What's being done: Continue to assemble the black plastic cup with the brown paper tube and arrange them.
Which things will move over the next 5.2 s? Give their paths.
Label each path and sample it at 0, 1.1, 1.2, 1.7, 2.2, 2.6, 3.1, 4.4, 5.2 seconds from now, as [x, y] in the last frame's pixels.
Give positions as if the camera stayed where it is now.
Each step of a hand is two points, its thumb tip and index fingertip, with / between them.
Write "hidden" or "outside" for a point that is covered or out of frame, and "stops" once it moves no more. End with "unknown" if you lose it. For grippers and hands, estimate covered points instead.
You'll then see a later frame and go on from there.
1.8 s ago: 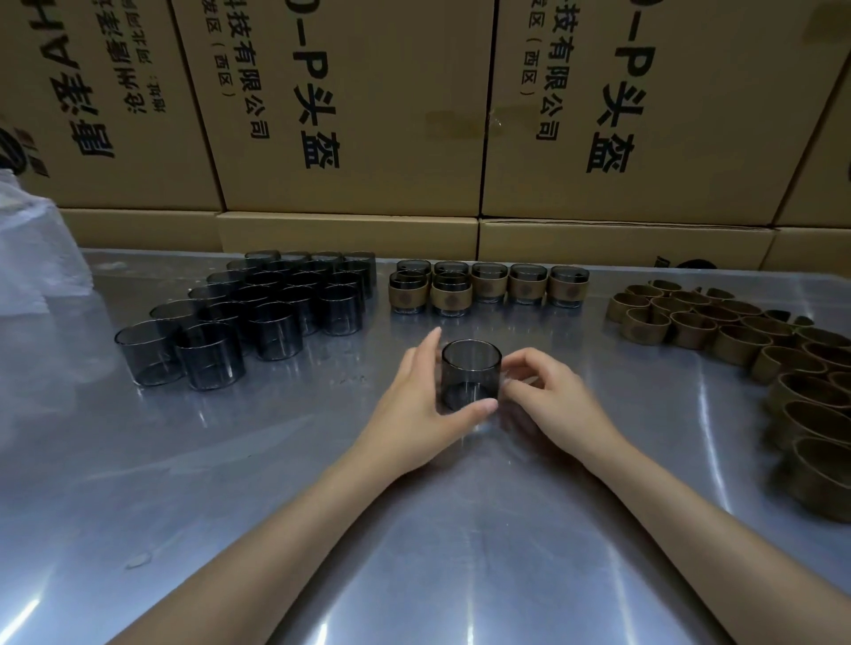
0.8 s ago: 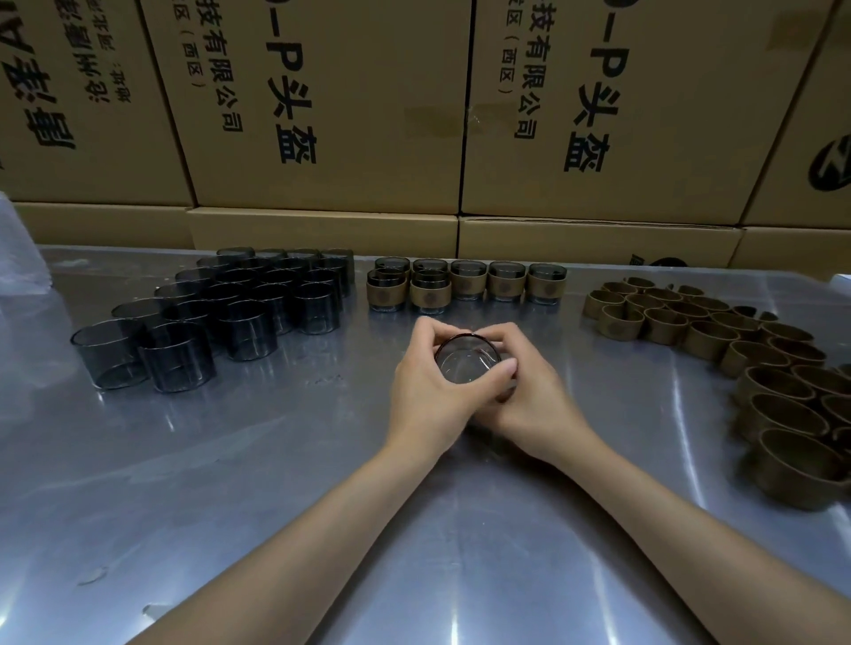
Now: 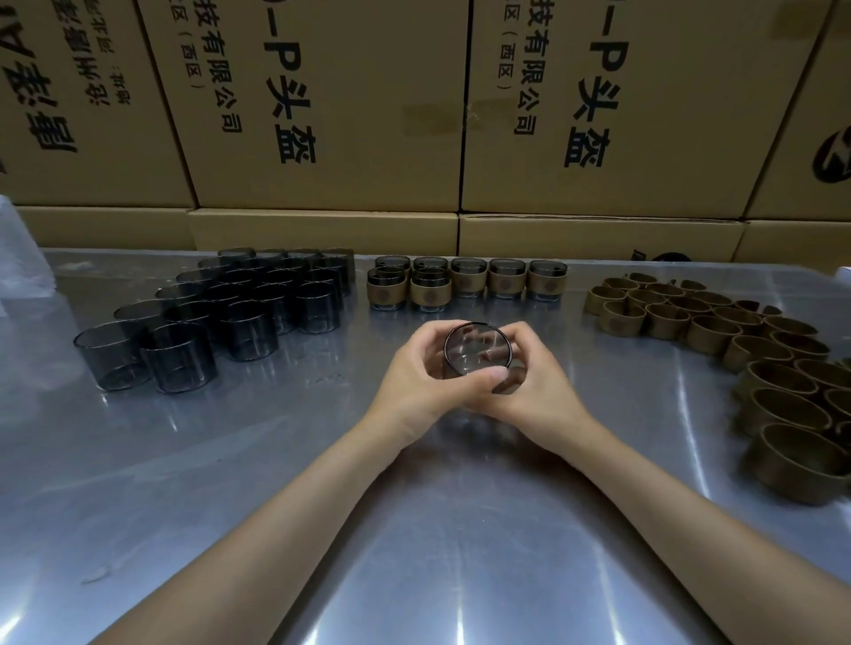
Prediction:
smoky black plastic cup: [476, 354] [478, 345] [476, 344] [513, 346] [520, 337] [487, 357] [479, 344] [464, 356] [467, 372]
left hand: [502, 380]/[476, 331] [511, 346]/[482, 302] [521, 342]/[481, 312] [489, 297]/[504, 314] [545, 377]/[512, 308] [496, 295]/[481, 317] [444, 307]/[465, 319] [457, 355]/[454, 320] [441, 333]/[453, 315]
right hand: [451, 400]/[480, 350] [495, 308]/[450, 361] [499, 305]/[472, 371] [521, 310]/[491, 374] [532, 305]/[519, 373] [501, 309]/[480, 383] [475, 367]/[483, 311] [487, 320]/[461, 341] [443, 408]/[480, 324]

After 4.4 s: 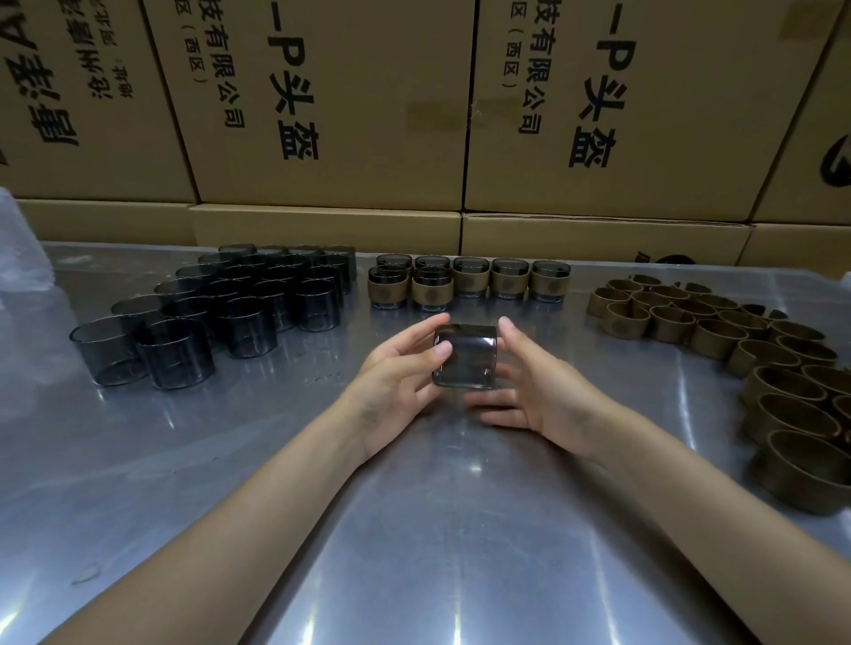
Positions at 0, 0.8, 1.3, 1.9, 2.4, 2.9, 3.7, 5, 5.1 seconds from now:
smoky black plastic cup: [465, 356] [468, 373] [473, 383] [473, 383] [473, 383] [473, 383] [473, 383] [471, 373] [470, 360]
brown paper tube sleeve: hidden hidden hidden [651, 411] [620, 391] [542, 260] [457, 315] [478, 335] [474, 330]
left hand: [459, 356]/[455, 320] [443, 332]/[455, 314] [430, 327]/[456, 318] [439, 331]/[465, 321] [444, 332]/[469, 324] [437, 323]/[463, 320] [420, 284]/[465, 281] [460, 326]/[490, 331] [454, 320]/[484, 320]
right hand: [489, 320]/[462, 341] [443, 408]/[482, 324] [597, 332]/[618, 310] [631, 369]/[646, 330] [603, 342]/[620, 334] [548, 287]/[538, 279] [459, 353]/[478, 289] [490, 344]/[463, 331] [487, 347]/[460, 334]

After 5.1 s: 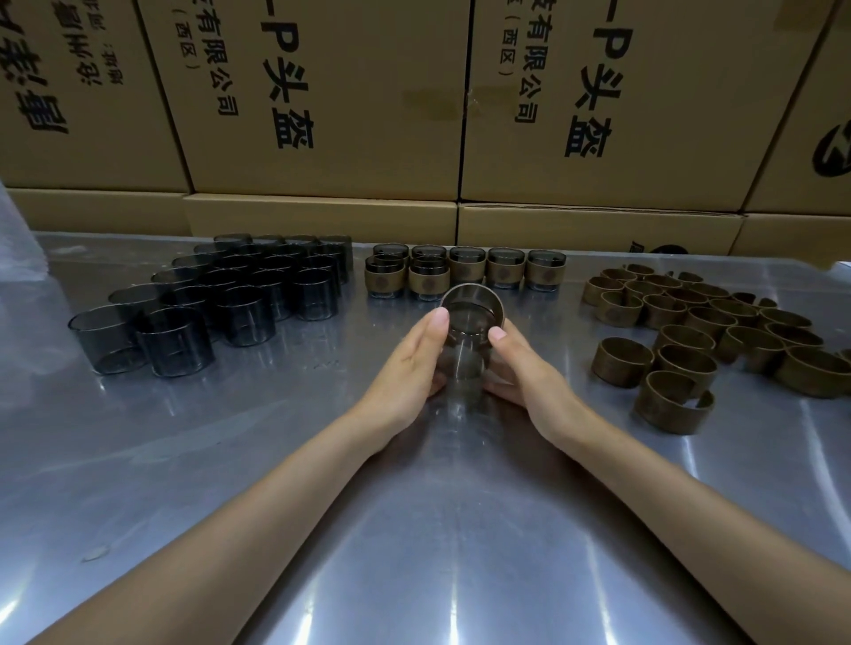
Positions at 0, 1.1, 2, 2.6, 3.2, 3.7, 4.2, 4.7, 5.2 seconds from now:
smoky black plastic cup: [467, 346] [486, 376] [477, 334] [478, 341] [487, 386] [487, 375] [480, 317] [480, 286] [477, 279]
brown paper tube sleeve: [471, 317] [480, 379] [477, 342] [479, 341] [486, 362] [489, 364] [483, 322] [482, 288] [477, 283]
left hand: [452, 307]/[481, 307] [461, 320]/[469, 304] [452, 309]/[473, 325] [431, 292]/[478, 323] [443, 300]/[475, 350] [488, 320]/[469, 359] [481, 334]/[473, 310] [479, 290]/[476, 266] [471, 286]/[466, 266]
right hand: [483, 334]/[457, 321] [486, 331]/[489, 295] [503, 316]/[468, 321] [518, 311]/[465, 323] [512, 285]/[487, 353] [512, 303]/[500, 354] [537, 304]/[515, 320] [515, 312]/[488, 345] [513, 312]/[486, 346]

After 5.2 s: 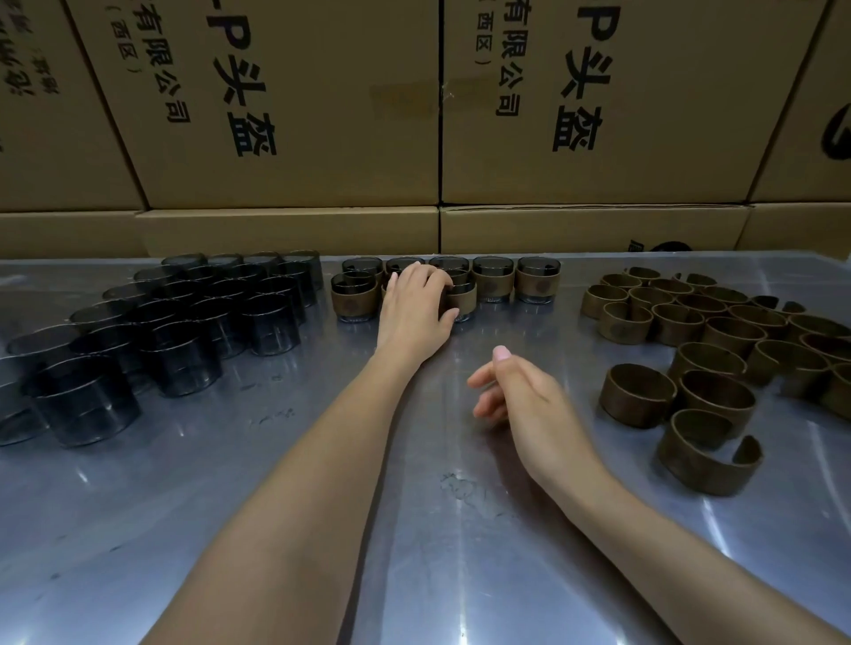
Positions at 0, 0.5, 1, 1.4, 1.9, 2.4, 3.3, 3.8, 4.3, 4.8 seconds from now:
smoky black plastic cup: [459, 297] [457, 298] [443, 311] stops
smoky black plastic cup: [82, 400] [82, 400] [82, 400] [79, 390] [354, 420] [462, 391] [455, 397] [477, 374] [451, 406] [475, 397]
left hand: [454, 304]/[447, 280] [457, 302]/[447, 264] [381, 386]/[388, 354] [194, 407]/[96, 348] [383, 393]/[362, 347] [468, 393]/[416, 316] [429, 335]/[451, 364] [492, 391]/[468, 344] [422, 334]/[428, 374] [451, 361]/[475, 336]
right hand: [500, 343]/[469, 385] [497, 342]/[469, 384] [510, 354]/[484, 393] [513, 367]/[489, 391] [446, 406]/[457, 403] [431, 439]/[448, 378] [424, 445]/[438, 367] [449, 419]/[458, 364] [412, 456]/[432, 371] [441, 373]/[454, 377]

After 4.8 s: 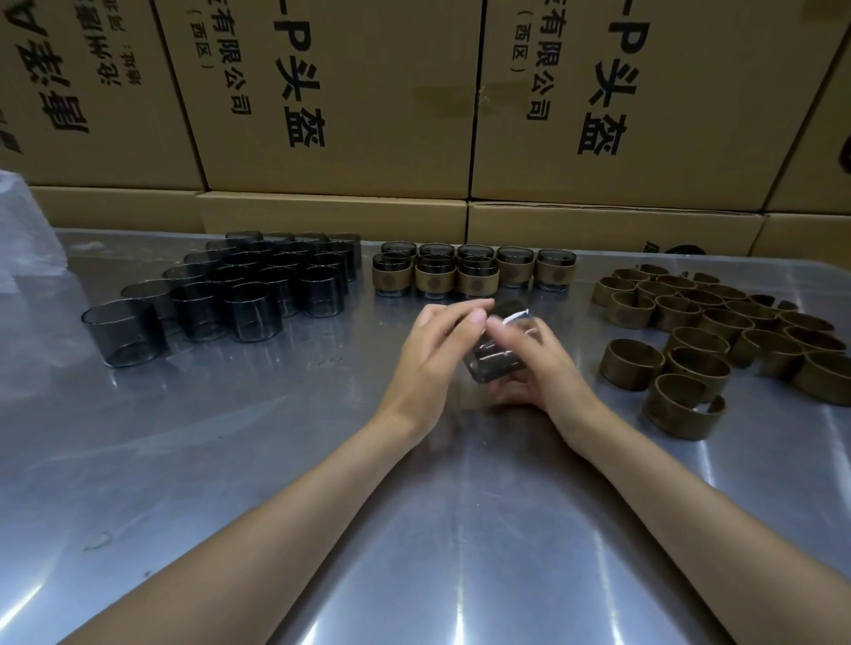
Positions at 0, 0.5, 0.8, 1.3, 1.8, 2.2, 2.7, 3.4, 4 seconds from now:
smoky black plastic cup: [497, 343] [488, 325] [495, 331] [524, 318] [526, 322] [483, 330] [488, 325] [472, 325] [465, 338]
left hand: [481, 311]/[500, 299] [530, 319]/[508, 298] [488, 275]/[504, 295] [526, 356]/[521, 282] [526, 336]/[523, 282] [522, 296]/[488, 304] [440, 280]/[480, 295] [461, 341]/[458, 293] [469, 329]/[464, 325]
right hand: [473, 322]/[480, 335] [521, 290]/[483, 361] [516, 292]/[491, 363] [532, 296]/[512, 352] [536, 297]/[505, 352] [517, 292]/[480, 364] [503, 295]/[474, 314] [490, 301]/[478, 308] [475, 351]/[483, 291]

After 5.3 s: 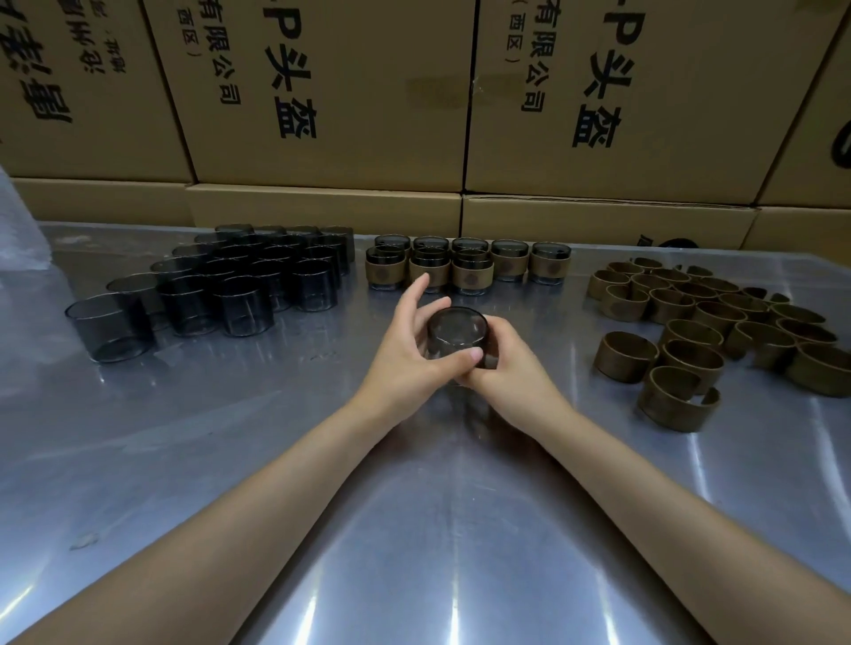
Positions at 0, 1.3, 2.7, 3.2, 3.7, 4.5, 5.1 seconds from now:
smoky black plastic cup: [460, 339] hidden [463, 361] [462, 357] [464, 328] [474, 330] [471, 329]
brown paper tube sleeve: [625, 356] [467, 301] [467, 322] [472, 320] [465, 300] [475, 301] [471, 319]
left hand: [472, 358]/[429, 277] [485, 309]/[491, 307] [451, 287]/[491, 303] [457, 307]/[464, 309] [445, 290]/[462, 296] [445, 281]/[464, 298] [454, 296]/[468, 301]
right hand: [448, 366]/[458, 317] [469, 323]/[469, 279] [487, 311]/[464, 309] [486, 318]/[470, 312] [477, 305]/[458, 305] [502, 302]/[509, 270] [490, 305]/[462, 309]

